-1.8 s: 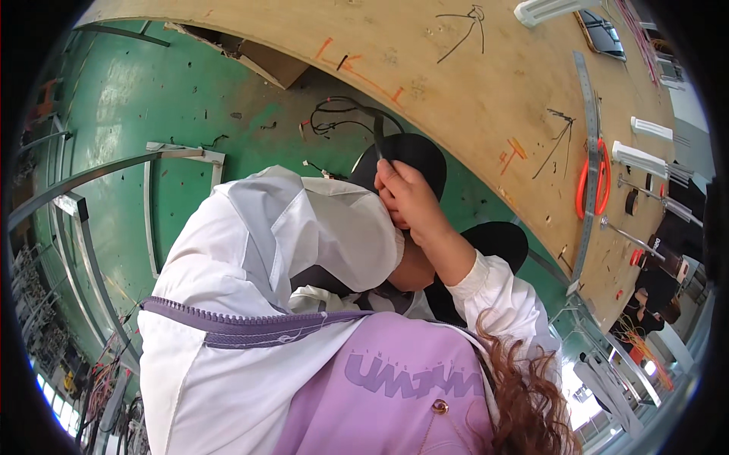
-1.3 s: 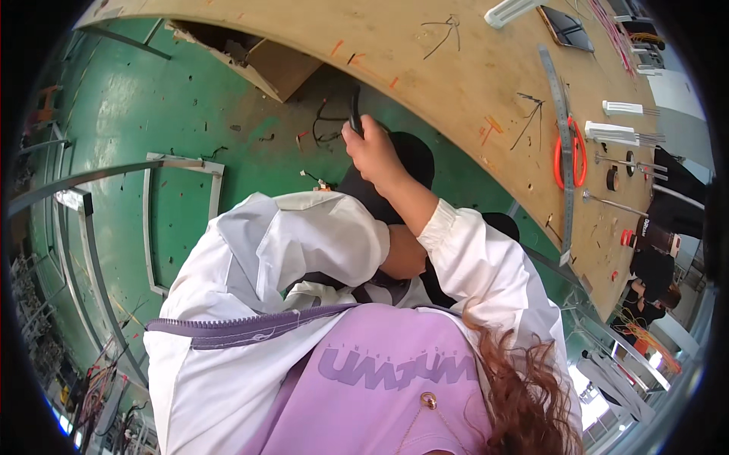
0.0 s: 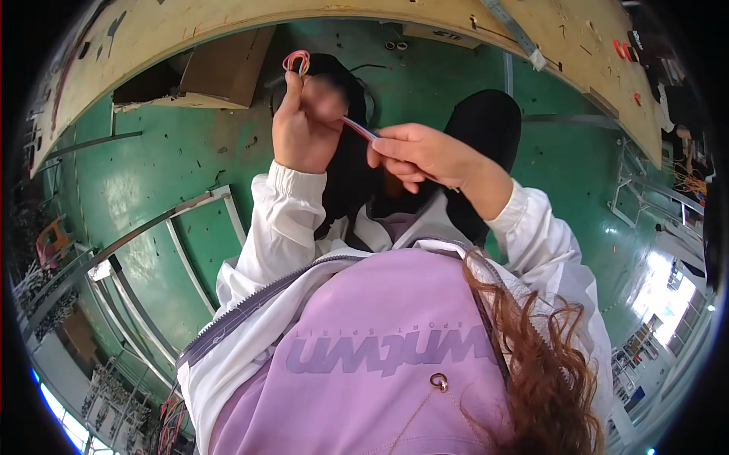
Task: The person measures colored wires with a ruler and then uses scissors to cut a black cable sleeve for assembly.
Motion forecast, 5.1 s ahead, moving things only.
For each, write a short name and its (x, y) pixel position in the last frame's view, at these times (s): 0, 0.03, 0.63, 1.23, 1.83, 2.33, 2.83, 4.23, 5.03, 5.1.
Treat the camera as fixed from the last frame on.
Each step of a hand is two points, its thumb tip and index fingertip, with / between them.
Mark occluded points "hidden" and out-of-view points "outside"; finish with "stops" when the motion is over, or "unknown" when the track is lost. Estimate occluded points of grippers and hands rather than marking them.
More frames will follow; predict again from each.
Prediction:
black-sleeved harness of colored wires: (325, 102) (327, 104) (340, 121) (384, 123) (350, 104) (324, 121) (315, 119) (314, 120) (308, 114) (314, 116)
left hand: (286, 70)/(306, 97) (284, 71)/(304, 97) (285, 76)/(303, 99) (397, 134)/(409, 163) (329, 81)/(360, 116) (265, 62)/(282, 86) (255, 62)/(268, 85) (261, 60)/(268, 84) (257, 63)/(265, 87) (263, 62)/(273, 86)
right hand: (376, 142)/(378, 167) (381, 144)/(383, 169) (435, 172)/(424, 190) (399, 128)/(394, 149) (417, 134)/(395, 158) (391, 163)/(372, 187) (402, 182)/(379, 192) (432, 194)/(408, 177) (436, 171)/(416, 172) (442, 173)/(421, 172)

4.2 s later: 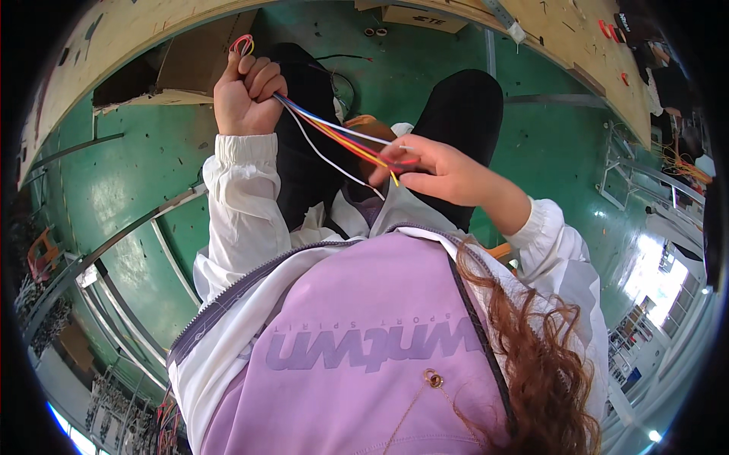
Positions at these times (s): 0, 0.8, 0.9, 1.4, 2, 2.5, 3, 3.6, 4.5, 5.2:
black-sleeved harness of colored wires: (285, 104) (280, 99) (286, 100) (281, 82) (284, 99) (269, 114) (273, 116) (282, 99) (301, 126) (320, 135)
left hand: (232, 48)/(239, 71) (228, 51)/(236, 74) (234, 50)/(244, 72) (271, 87)/(296, 104) (285, 111)/(297, 120) (259, 126)/(262, 146) (264, 128)/(272, 149) (284, 109)/(307, 118) (269, 100)/(287, 107) (262, 88)/(273, 97)
right hand: (411, 175)/(385, 158) (416, 151)/(394, 153) (422, 153)/(400, 153) (323, 133)/(326, 143) (327, 147)/(336, 152) (301, 114)/(301, 117) (325, 100)/(328, 112) (339, 92)/(344, 88) (412, 158)/(408, 172) (455, 164)/(435, 162)

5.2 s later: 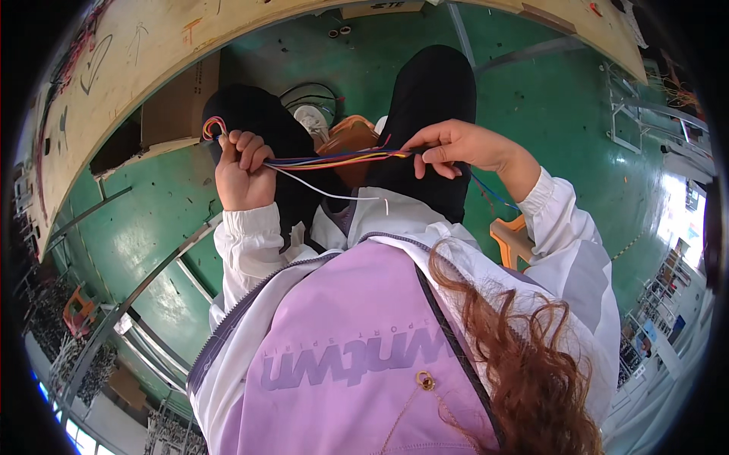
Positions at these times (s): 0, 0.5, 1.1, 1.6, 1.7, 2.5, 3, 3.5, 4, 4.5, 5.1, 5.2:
black-sleeved harness of colored wires: (279, 164) (281, 164) (273, 150) (274, 148) (276, 148) (269, 139) (281, 150) (289, 150) (277, 148) (281, 136) (286, 134) (286, 135)
left hand: (221, 133)/(230, 140) (221, 133)/(230, 138) (236, 139)/(256, 132) (243, 131)/(264, 121) (242, 131)/(262, 121) (244, 126)/(268, 111) (242, 126)/(263, 112) (240, 125)/(261, 112) (253, 125)/(275, 121) (260, 128)/(279, 127) (274, 133)/(296, 124) (270, 133)/(296, 123)
right hand: (423, 155)/(405, 156) (428, 147)/(416, 165) (439, 126)/(426, 141) (387, 162)/(400, 159) (392, 181)/(401, 165) (291, 160)/(313, 182) (338, 168)/(354, 194) (381, 163)/(382, 196) (355, 130)/(342, 152) (304, 156)/(322, 176) (320, 142)/(358, 148) (323, 140)/(361, 147)

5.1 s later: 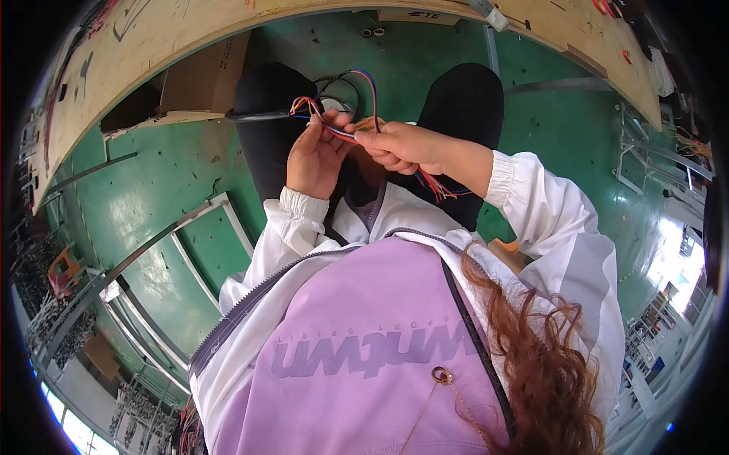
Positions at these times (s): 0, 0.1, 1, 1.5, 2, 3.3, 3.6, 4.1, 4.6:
black-sleeved harness of colored wires: (322, 122) (323, 122) (324, 122) (337, 128) (321, 130) (311, 123) (321, 130) (332, 116) (306, 135)
left hand: (308, 118)/(332, 114) (305, 117)/(333, 113) (298, 116)/(325, 114) (306, 106)/(329, 102) (286, 101)/(303, 90) (251, 85)/(278, 71) (258, 87)/(278, 94) (283, 79)/(302, 83) (215, 109)/(229, 110)
right hand: (356, 136)/(393, 148) (359, 134)/(395, 147) (362, 134)/(399, 149) (396, 149)/(424, 165) (389, 158)/(401, 177) (360, 145)/(378, 167) (371, 151)/(372, 168) (374, 148)/(369, 164) (399, 169)/(373, 154)

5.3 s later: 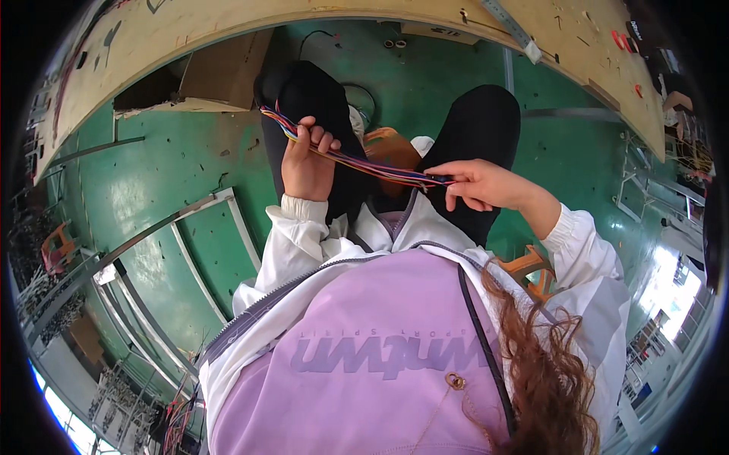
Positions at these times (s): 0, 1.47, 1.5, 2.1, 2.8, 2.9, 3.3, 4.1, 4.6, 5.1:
black-sleeved harness of colored wires: (339, 157) (355, 151) (354, 151) (341, 150) (305, 153) (299, 155) (285, 154) (281, 164) (255, 168) (293, 129)
left hand: (299, 128)/(311, 120) (288, 124)/(302, 119) (288, 123)/(302, 119) (292, 121)/(302, 122) (304, 140)/(323, 131) (301, 143)/(318, 134) (298, 152)/(310, 129) (269, 142)/(291, 132) (261, 165)/(284, 159) (329, 141)/(325, 138)
right hand: (454, 190)/(429, 176) (505, 183)/(497, 191) (504, 183)/(496, 191) (414, 176)/(397, 155) (328, 142)/(317, 136) (320, 146)/(310, 145) (300, 138)/(306, 145) (315, 197)/(330, 210) unknown

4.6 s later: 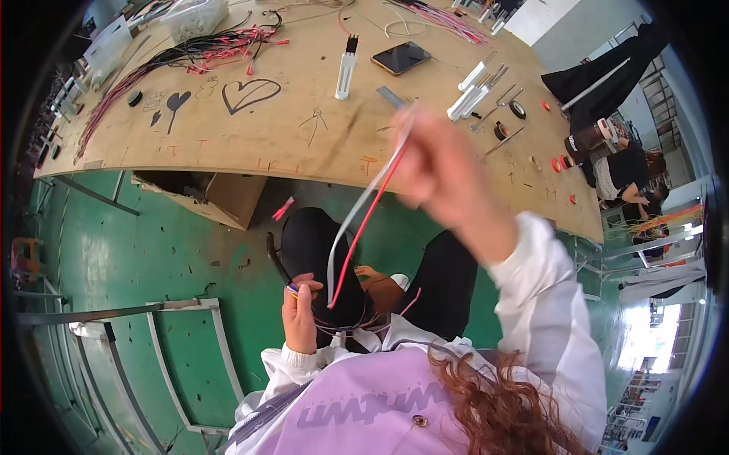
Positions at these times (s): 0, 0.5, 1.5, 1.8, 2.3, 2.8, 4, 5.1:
black-sleeved harness of colored wires: (290, 287) (329, 262) (357, 261) (361, 248) (373, 261) (385, 261) (386, 259) (430, 285)
red-handled scissors: (443, 139) (443, 139) (444, 85) (447, 142) (431, 248) (450, 263) (536, 296) (497, 274)
left hand: (297, 286)/(314, 284) (357, 276)/(353, 273) (389, 283)/(382, 282) (409, 286)/(401, 282) (422, 303)/(414, 301) (447, 330)/(440, 325) (325, 282)/(325, 270) (420, 301)/(424, 308)
right hand: (419, 116)/(406, 152) (437, 85)/(426, 94) (469, 76)/(465, 61) (472, 153)/(453, 132) (444, 262)/(444, 212) (445, 289)/(432, 251) (530, 283)/(535, 275) (484, 285)/(473, 282)

